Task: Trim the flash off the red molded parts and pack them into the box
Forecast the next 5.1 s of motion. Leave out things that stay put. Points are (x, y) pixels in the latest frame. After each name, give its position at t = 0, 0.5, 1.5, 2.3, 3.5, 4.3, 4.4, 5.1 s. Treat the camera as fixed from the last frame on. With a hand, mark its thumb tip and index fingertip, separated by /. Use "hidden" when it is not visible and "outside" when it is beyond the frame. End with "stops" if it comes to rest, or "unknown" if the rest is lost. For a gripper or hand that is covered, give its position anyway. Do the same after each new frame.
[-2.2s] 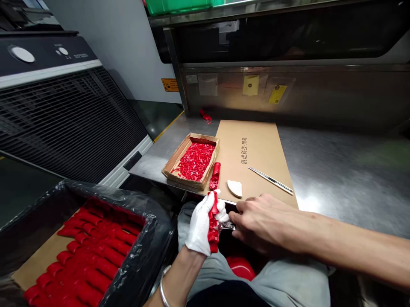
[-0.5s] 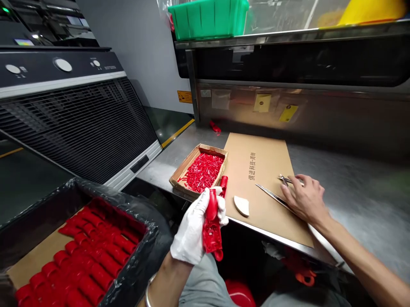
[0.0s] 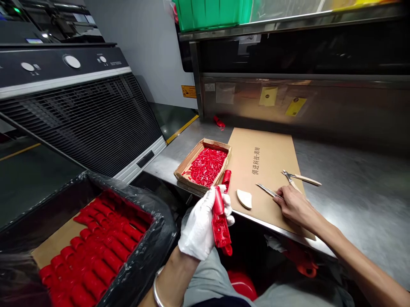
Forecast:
red molded plastic part: (221, 222) (234, 230) (236, 231) (235, 227) (247, 235) (239, 227) (238, 226) (240, 234)
metal utility knife: (270, 193) (280, 231) (277, 235) (274, 233) (292, 241) (280, 234) stops
left hand: (215, 190)/(227, 191) (244, 238)/(241, 222) (243, 236)/(246, 223) (244, 232)/(241, 219) (255, 242)/(256, 230) (245, 231)/(237, 221) (243, 230)/(240, 223) (242, 238)/(246, 233)
right hand: (277, 197)/(279, 198) (283, 238)/(274, 230) (276, 245)/(263, 227) (273, 245)/(262, 228) (266, 241)/(261, 248) (274, 242)/(265, 230) (275, 240)/(266, 231) (272, 237)/(265, 229)

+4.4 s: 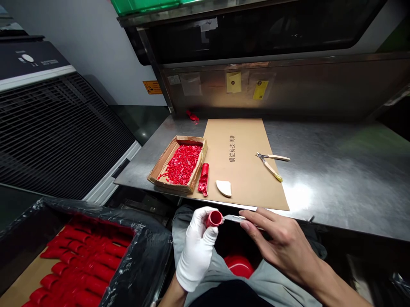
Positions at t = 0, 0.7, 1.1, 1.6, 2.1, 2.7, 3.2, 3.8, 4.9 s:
red molded plastic part: (214, 219) (215, 226) (214, 227) (215, 231) (215, 229) (213, 225) (212, 223) (225, 227) (251, 165)
metal utility knife: (240, 219) (240, 218) (242, 213) (238, 224) (238, 223) (236, 221) (235, 223) (240, 215) (250, 170)
left hand: (218, 222)/(216, 215) (217, 230)/(223, 224) (224, 228)/(213, 219) (217, 237)/(225, 233) (217, 232)/(224, 230) (219, 227)/(219, 218) (223, 226)/(214, 215) (233, 229)/(234, 221) (216, 172)/(211, 169)
right hand: (248, 224)/(240, 217) (245, 222)/(239, 215) (245, 217)/(241, 216) (245, 226)/(243, 227) (243, 227)/(237, 220) (241, 226)/(237, 216) (241, 228)/(235, 219) (226, 219)/(240, 234) (251, 172)/(254, 165)

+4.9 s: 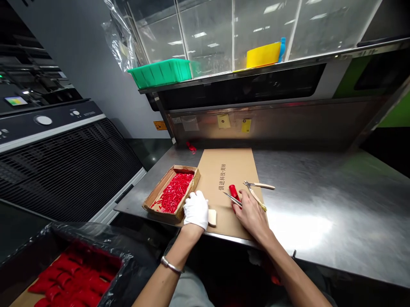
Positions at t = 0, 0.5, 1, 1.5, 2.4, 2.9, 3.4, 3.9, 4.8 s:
red molded plastic part: hidden (205, 229) (201, 250) (200, 248) (199, 249) (195, 248) (198, 254) (199, 260) (200, 256)
metal utility knife: (234, 200) (240, 231) (215, 245) (212, 246) (213, 247) (213, 249) (212, 240) (209, 248) (209, 248)
left hand: (204, 201)/(200, 198) (211, 229)/(206, 223) (211, 256)/(204, 243) (208, 252)/(201, 241) (208, 248)/(199, 244) (204, 246)/(193, 243) (201, 256)/(198, 235) (197, 267)/(207, 263) (205, 258)/(206, 251)
right hand: (235, 201)/(238, 195) (247, 235)/(240, 228) (230, 253)/(224, 237) (227, 252)/(222, 239) (225, 252)/(221, 246) (220, 254)/(223, 269) (223, 248)/(217, 238) (226, 254)/(221, 243) (225, 255)/(220, 244)

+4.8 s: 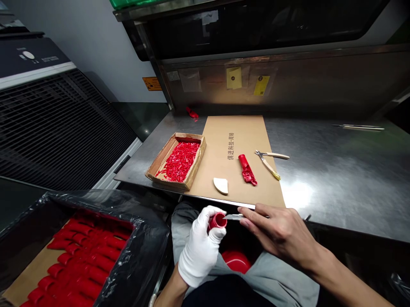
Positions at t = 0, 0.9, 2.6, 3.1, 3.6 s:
red molded plastic part: (218, 222) (212, 238) (194, 250) (193, 249) (191, 252)
metal utility knife: (238, 217) (230, 181) (220, 172) stops
white wedge sponge: (221, 185) (221, 185) (198, 259) (199, 235) (203, 236)
left hand: (225, 224)/(224, 217) (216, 220)/(216, 217) (200, 205)/(197, 216) (201, 206)/(199, 217) (201, 206)/(200, 219)
right hand: (248, 221)/(240, 211) (228, 185)/(231, 190) (204, 258)/(183, 243) (205, 260)/(184, 245) (204, 261)/(183, 247)

